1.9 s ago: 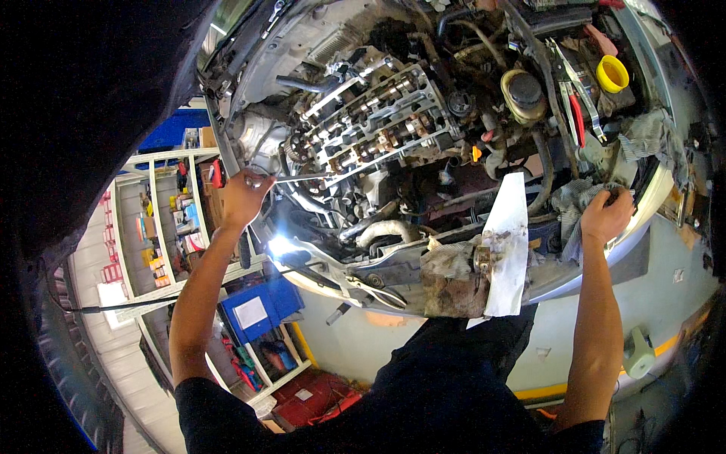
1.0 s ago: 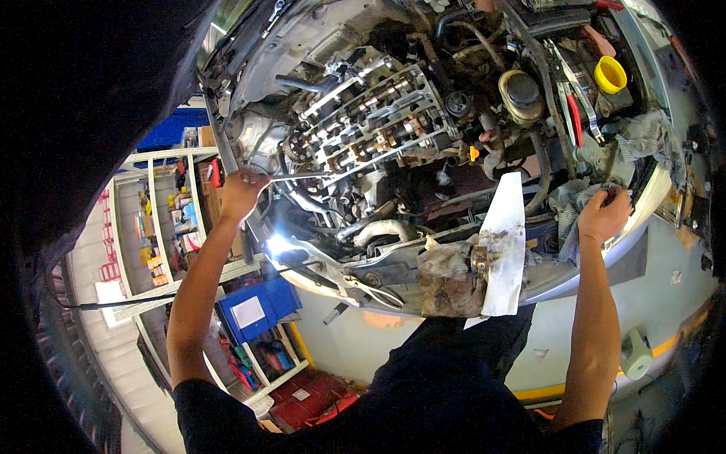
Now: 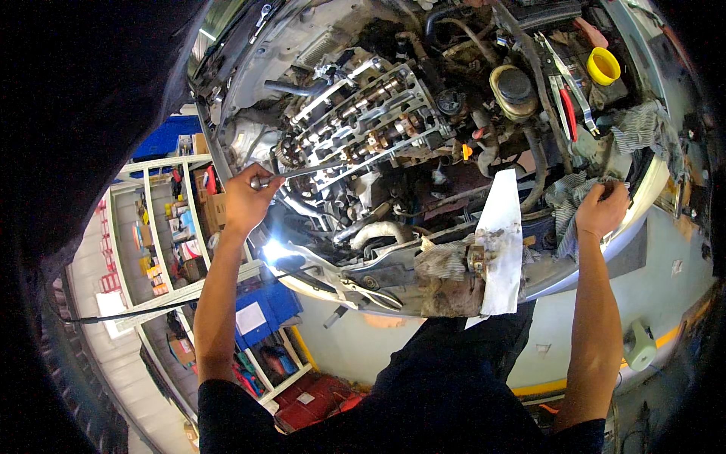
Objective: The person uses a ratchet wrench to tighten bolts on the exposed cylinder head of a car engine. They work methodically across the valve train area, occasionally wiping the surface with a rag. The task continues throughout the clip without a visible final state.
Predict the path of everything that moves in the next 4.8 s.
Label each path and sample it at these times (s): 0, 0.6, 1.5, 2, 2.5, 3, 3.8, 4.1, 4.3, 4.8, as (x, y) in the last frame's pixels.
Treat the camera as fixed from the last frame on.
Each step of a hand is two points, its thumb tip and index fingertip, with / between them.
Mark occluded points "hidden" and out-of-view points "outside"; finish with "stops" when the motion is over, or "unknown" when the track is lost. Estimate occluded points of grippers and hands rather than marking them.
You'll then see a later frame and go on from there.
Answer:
long metal socket wrench: (295, 173) (301, 178) (307, 181) (303, 177) (294, 162) (298, 156) stops
left hand: (279, 181)/(267, 181) (285, 182)/(274, 185) (288, 192)/(282, 184) (284, 183)/(278, 181) (278, 170)/(269, 169) (279, 161)/(270, 161) (281, 162)/(268, 164) (280, 153)/(266, 159) (283, 159)/(267, 158) (279, 155)/(261, 155)

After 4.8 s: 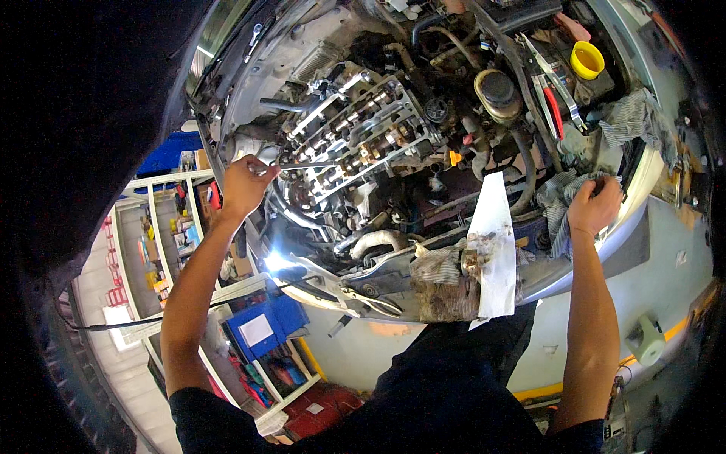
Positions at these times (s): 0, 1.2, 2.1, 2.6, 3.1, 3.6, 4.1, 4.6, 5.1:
long metal socket wrench: (293, 167) (273, 191) (281, 199) (278, 203) (277, 200) (280, 200) stops
left hand: (276, 170)/(259, 171) (260, 192)/(246, 193) (266, 206)/(255, 204) (257, 204)/(255, 209) (259, 205)/(248, 205) (262, 209)/(253, 202) (267, 218)/(261, 212) stops

